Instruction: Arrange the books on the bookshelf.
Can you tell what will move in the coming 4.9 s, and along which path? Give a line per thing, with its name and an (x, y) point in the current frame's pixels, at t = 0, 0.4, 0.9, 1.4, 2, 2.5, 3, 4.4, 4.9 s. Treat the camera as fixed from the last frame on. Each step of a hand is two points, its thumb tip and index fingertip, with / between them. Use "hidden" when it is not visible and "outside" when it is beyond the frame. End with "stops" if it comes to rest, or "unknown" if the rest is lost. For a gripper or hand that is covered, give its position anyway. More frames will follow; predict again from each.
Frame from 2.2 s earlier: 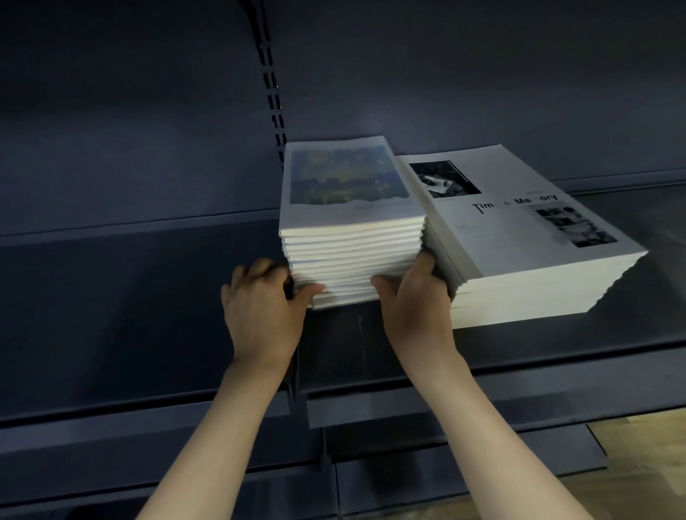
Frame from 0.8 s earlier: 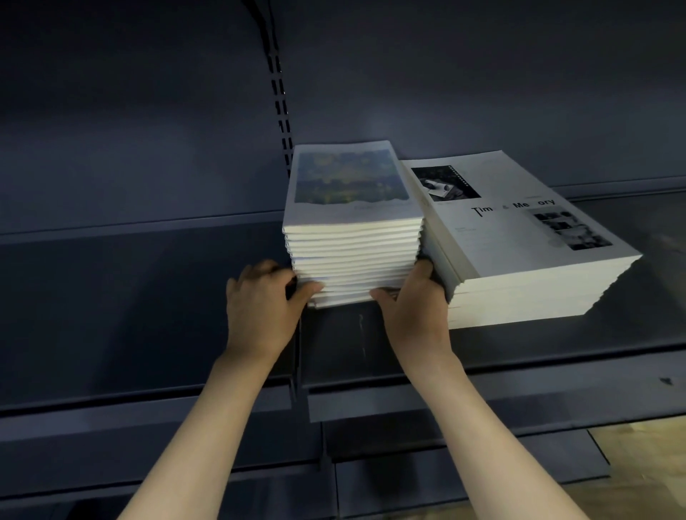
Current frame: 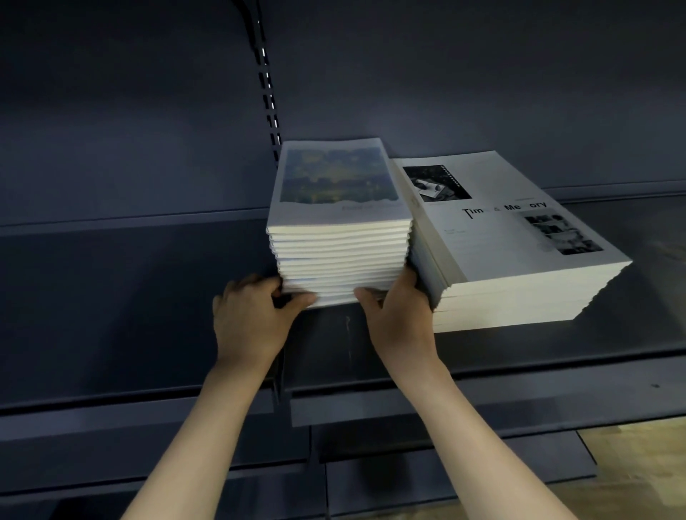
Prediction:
left hand: (315, 289)/(286, 295) (311, 293)/(286, 303) (306, 296)/(283, 300) (317, 299)/(294, 296) (306, 300)/(295, 305) (313, 293)/(292, 303) (302, 299)/(282, 305) (314, 271)/(285, 278) (313, 297)/(291, 312)
right hand: (361, 279)/(395, 265) (360, 279)/(399, 271) (362, 280)/(400, 275) (381, 285)/(400, 281) (385, 295)/(402, 283) (392, 305)/(400, 296) (401, 299)/(399, 290) (368, 307)/(373, 281) (376, 308)/(370, 295)

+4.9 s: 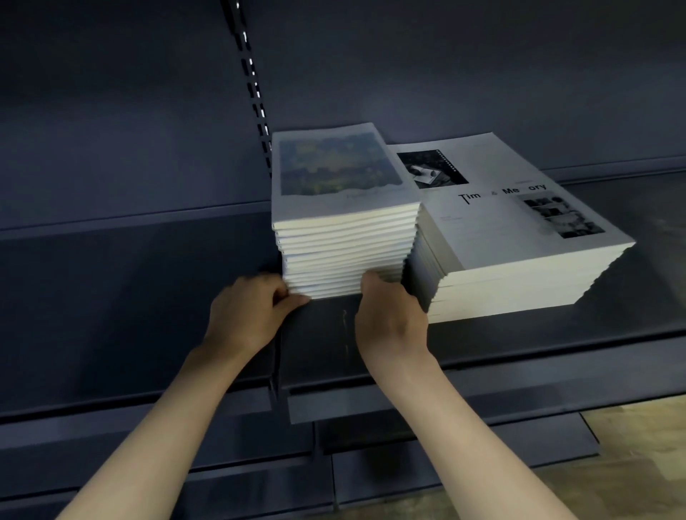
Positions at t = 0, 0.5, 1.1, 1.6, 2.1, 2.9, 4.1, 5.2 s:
left hand: (309, 291)/(286, 307) (309, 283)/(291, 276) (310, 284)/(290, 284) (325, 277)/(294, 282) (313, 257)/(288, 257) (307, 248)/(263, 239) (312, 270)/(301, 221) (300, 265)/(297, 256)
right hand: (373, 300)/(367, 287) (371, 299)/(369, 283) (384, 287)/(399, 267) (387, 278)/(392, 277) (388, 283)/(386, 300) (386, 290)/(387, 306) (327, 267)/(341, 204) (325, 264)/(356, 176)

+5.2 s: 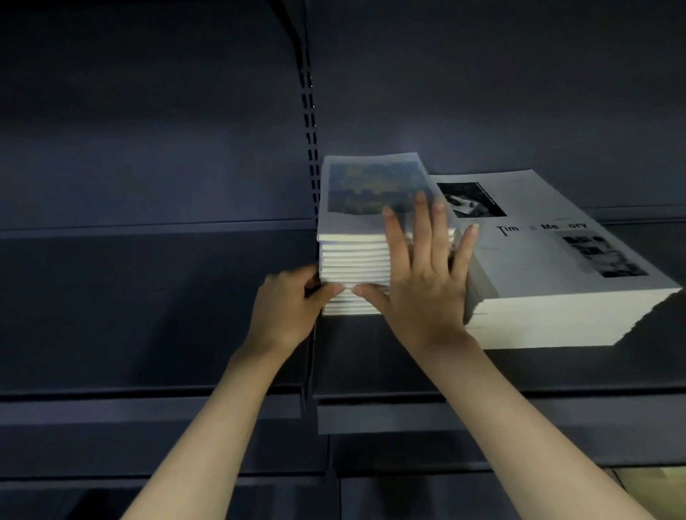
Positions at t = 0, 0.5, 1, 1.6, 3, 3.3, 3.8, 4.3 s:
left hand: (338, 281)/(335, 273) (343, 280)/(332, 279) (346, 247)/(336, 218) (346, 245)/(329, 213) (343, 297)/(324, 302) (338, 300)/(321, 310) (334, 285)/(317, 291) (465, 302)/(428, 285)
right hand: (361, 282)/(400, 203) (374, 286)/(405, 207) (392, 298)/(401, 209) (374, 307)/(381, 225) (368, 304)/(372, 222) (368, 305)/(374, 224) (367, 301)/(389, 229) (486, 304)/(528, 243)

